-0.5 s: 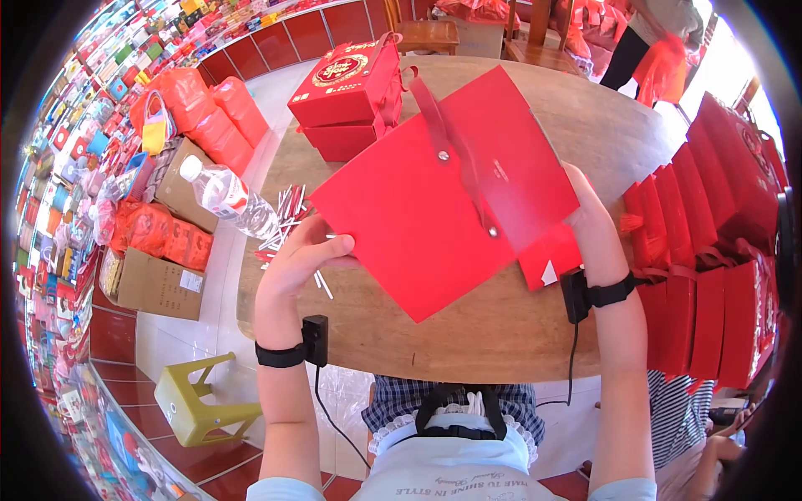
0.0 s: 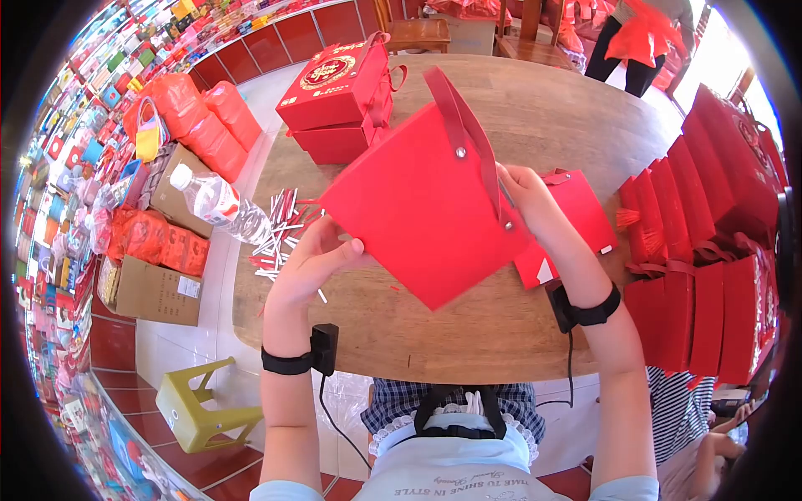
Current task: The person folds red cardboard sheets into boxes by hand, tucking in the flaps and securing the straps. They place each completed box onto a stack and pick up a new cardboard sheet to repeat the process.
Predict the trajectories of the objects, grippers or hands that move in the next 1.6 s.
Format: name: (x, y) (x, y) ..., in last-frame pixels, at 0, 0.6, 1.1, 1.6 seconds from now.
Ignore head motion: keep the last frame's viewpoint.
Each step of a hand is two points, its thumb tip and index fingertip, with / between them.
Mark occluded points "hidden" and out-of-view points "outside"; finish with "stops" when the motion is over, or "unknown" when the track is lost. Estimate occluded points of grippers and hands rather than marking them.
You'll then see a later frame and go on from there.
red gift box with ribbon handles: (424, 207) (401, 225) (389, 118) (304, 43)
left hand: (361, 242)/(367, 208) (382, 257)/(359, 199) (302, 183)/(271, 134) (256, 59)/(256, 62)
right hand: (490, 166)/(483, 185) (507, 159)/(526, 135) (469, 105)/(449, 106) (351, 20)/(356, 33)

